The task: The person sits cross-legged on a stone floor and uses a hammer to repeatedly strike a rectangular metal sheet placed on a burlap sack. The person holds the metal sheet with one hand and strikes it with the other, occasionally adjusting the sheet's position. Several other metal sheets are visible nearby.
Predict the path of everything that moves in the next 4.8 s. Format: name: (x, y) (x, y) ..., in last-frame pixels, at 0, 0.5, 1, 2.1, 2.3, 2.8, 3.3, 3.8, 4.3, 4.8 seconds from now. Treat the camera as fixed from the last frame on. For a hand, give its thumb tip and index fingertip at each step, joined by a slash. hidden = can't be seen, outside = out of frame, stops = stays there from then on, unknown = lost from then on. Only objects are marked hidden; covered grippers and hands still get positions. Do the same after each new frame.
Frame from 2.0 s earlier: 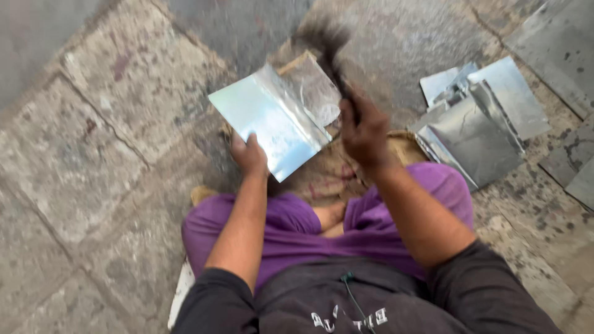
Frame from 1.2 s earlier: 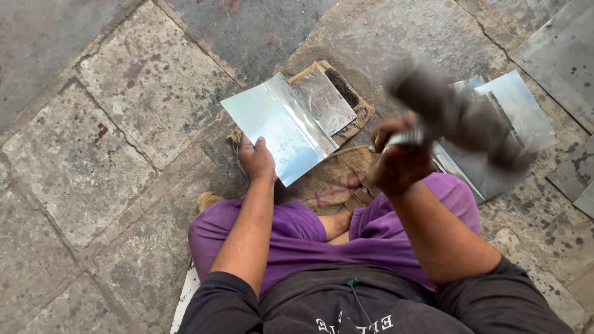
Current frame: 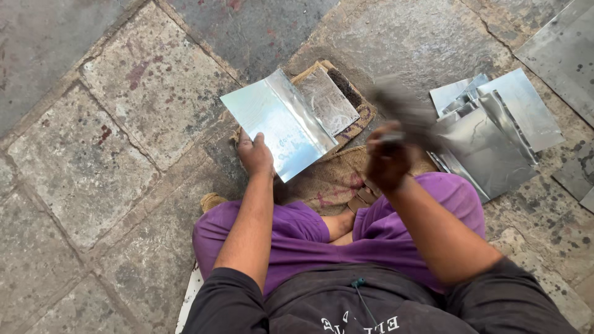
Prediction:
ball-peen hammer: (407, 128) (413, 111) (409, 77) (395, 65) (381, 134) (423, 132) (391, 97) (384, 78) (365, 86) (343, 97)
rectangular shiny metal sheet: (278, 125) (279, 130) (278, 126) (271, 123) (270, 121) (271, 121) (270, 120) (266, 118) (268, 122) (264, 117)
left hand: (260, 138)/(249, 122) (260, 140)/(249, 125) (258, 136)/(247, 121) (251, 132)/(243, 117) (252, 132)/(239, 116) (252, 130)/(238, 115) (252, 130)/(242, 114) (250, 129)/(236, 114) stops
right hand: (370, 142)/(373, 137) (392, 144)/(397, 125) (393, 130)/(405, 105) (384, 124)/(390, 106) (362, 147)/(363, 133) (381, 151)/(386, 133) (382, 141)/(394, 124) (380, 133)/(386, 116) (370, 135)/(376, 116) (357, 137)/(360, 120)

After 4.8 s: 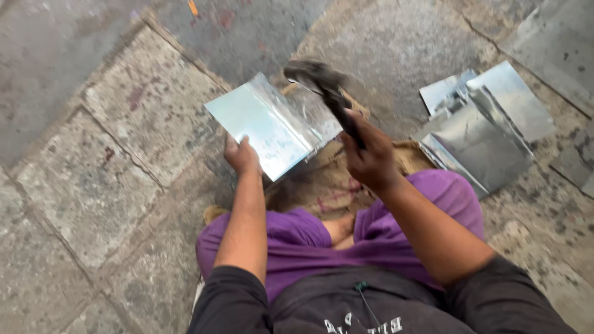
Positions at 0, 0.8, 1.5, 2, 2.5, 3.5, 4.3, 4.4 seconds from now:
ball-peen hammer: (332, 100) (333, 140) (341, 114) (340, 123) (346, 120) (338, 131) (358, 128) (364, 127)
rectangular shiny metal sheet: (262, 125) (264, 126) (261, 123) (266, 122) (263, 122) (266, 125) (274, 136) (277, 137)
left hand: (246, 137)/(235, 122) (247, 138)/(234, 125) (246, 137)/(233, 121) (249, 136)/(236, 122) (248, 136)/(238, 121) (249, 135)/(237, 119) (251, 145)/(244, 139) (252, 145)/(248, 143)
right hand: (348, 139)/(350, 121) (349, 157)/(351, 141) (352, 147)/(355, 134) (355, 154)/(358, 137) (362, 159)/(364, 147) (353, 157)/(355, 142) (362, 146)/(365, 149) (364, 144)/(366, 150)

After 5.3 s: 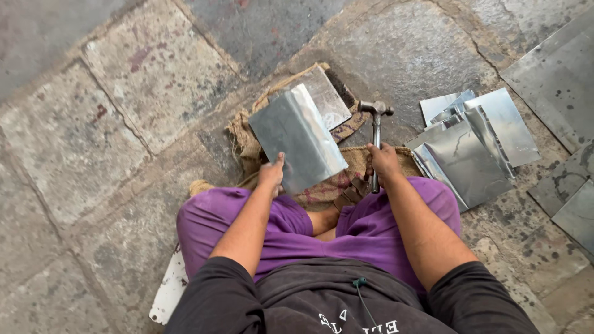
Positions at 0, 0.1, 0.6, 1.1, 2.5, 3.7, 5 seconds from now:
ball-peen hammer: (377, 132) (380, 130) (516, 134) (382, 41) (456, 44) (495, 84) (447, 155)
rectangular shiny metal sheet: (297, 139) (298, 136) (304, 136) (304, 135) (306, 130) (306, 124) (304, 112)
left hand: (281, 150)/(278, 163) (281, 149)/(282, 160) (299, 147)/(280, 155) (299, 148)/(272, 152) (300, 142)/(278, 146) (296, 137)/(270, 134) (290, 128)/(263, 123)
right hand: (369, 145)/(370, 147) (371, 145)/(373, 147) (435, 118)/(442, 109) (372, 102)/(373, 102) (393, 103)/(386, 103) (405, 128)/(400, 116) (380, 151)/(380, 145)

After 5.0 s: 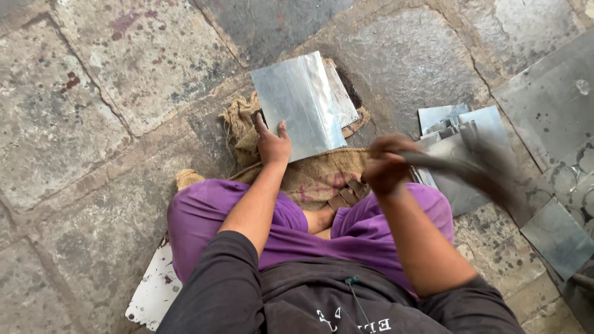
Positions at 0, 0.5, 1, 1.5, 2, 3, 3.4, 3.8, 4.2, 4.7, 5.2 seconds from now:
ball-peen hammer: (450, 167) (519, 154) (461, 77) (347, 107) (413, 153) (506, 174) (387, 90) (334, 136) (393, 168) (359, 149) (329, 143)
rectangular shiny metal sheet: (298, 107) (298, 105) (295, 104) (294, 99) (289, 95) (285, 95) (283, 88) (282, 90) (281, 91) (282, 89) (284, 87)
left hand: (282, 123)/(254, 114) (279, 119)/(263, 116) (273, 117)/(261, 118) (283, 112)/(260, 115) (280, 112)/(259, 118) (275, 108)/(255, 117) (272, 108)/(252, 116) (272, 105)/(253, 116) stops
right hand: (385, 157)/(384, 151) (426, 146)/(425, 152) (410, 133)/(406, 133) (351, 131)/(352, 130) (355, 144)/(360, 139) (420, 167)/(417, 154) (374, 138)/(380, 135) (346, 152)/(350, 155) (361, 163)/(363, 168) (347, 166)/(351, 161) (339, 169)/(345, 163)

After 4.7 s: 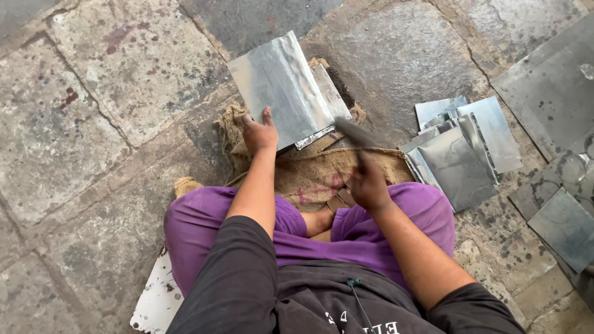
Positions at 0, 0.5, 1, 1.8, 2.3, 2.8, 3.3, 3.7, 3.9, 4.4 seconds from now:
ball-peen hammer: (358, 147) (328, 142) (349, 133) (364, 111) (363, 118) (357, 116) (327, 106) (326, 100) (338, 77) (353, 63)
rectangular shiny metal sheet: (280, 91) (282, 89) (280, 93) (279, 93) (285, 106) (284, 112) (283, 119) (282, 122) (283, 128) (283, 123)
left hand: (268, 109)/(249, 119) (266, 107)/(248, 115) (263, 107)/(246, 116) (263, 109)/(242, 113) (266, 119)/(248, 123) (265, 125)/(252, 131) (264, 132)/(248, 136) stops
right hand: (347, 165)/(351, 160) (340, 169)/(346, 162) (352, 155)/(358, 154) (362, 147)/(358, 149) (355, 144)/(353, 142) (352, 137)/(348, 132) (337, 130)/(339, 133) (335, 122)/(337, 122) (343, 110)/(343, 114) (348, 108)/(345, 112)

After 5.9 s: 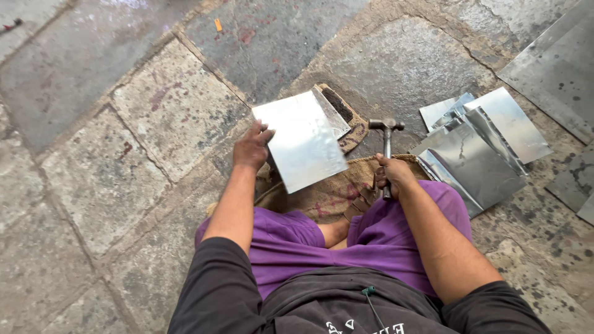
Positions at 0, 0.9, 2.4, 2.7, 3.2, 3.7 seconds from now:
ball-peen hammer: (387, 144) (526, 194) (362, 101) (372, 125) (364, 122) (362, 118)
rectangular shiny metal sheet: (300, 141) (298, 115) (314, 125) (315, 126) (316, 131) (315, 134)
left hand: (261, 137)/(272, 131) (298, 141)/(291, 152) (310, 152)/(298, 162) (311, 155)/(299, 165) (310, 159)/(300, 170) (310, 163)/(302, 173)
right hand: (377, 156)/(384, 166) (468, 178)/(470, 165) (368, 145)/(371, 146) (361, 148)/(365, 147) (356, 146)/(359, 145) (355, 142)/(358, 139)

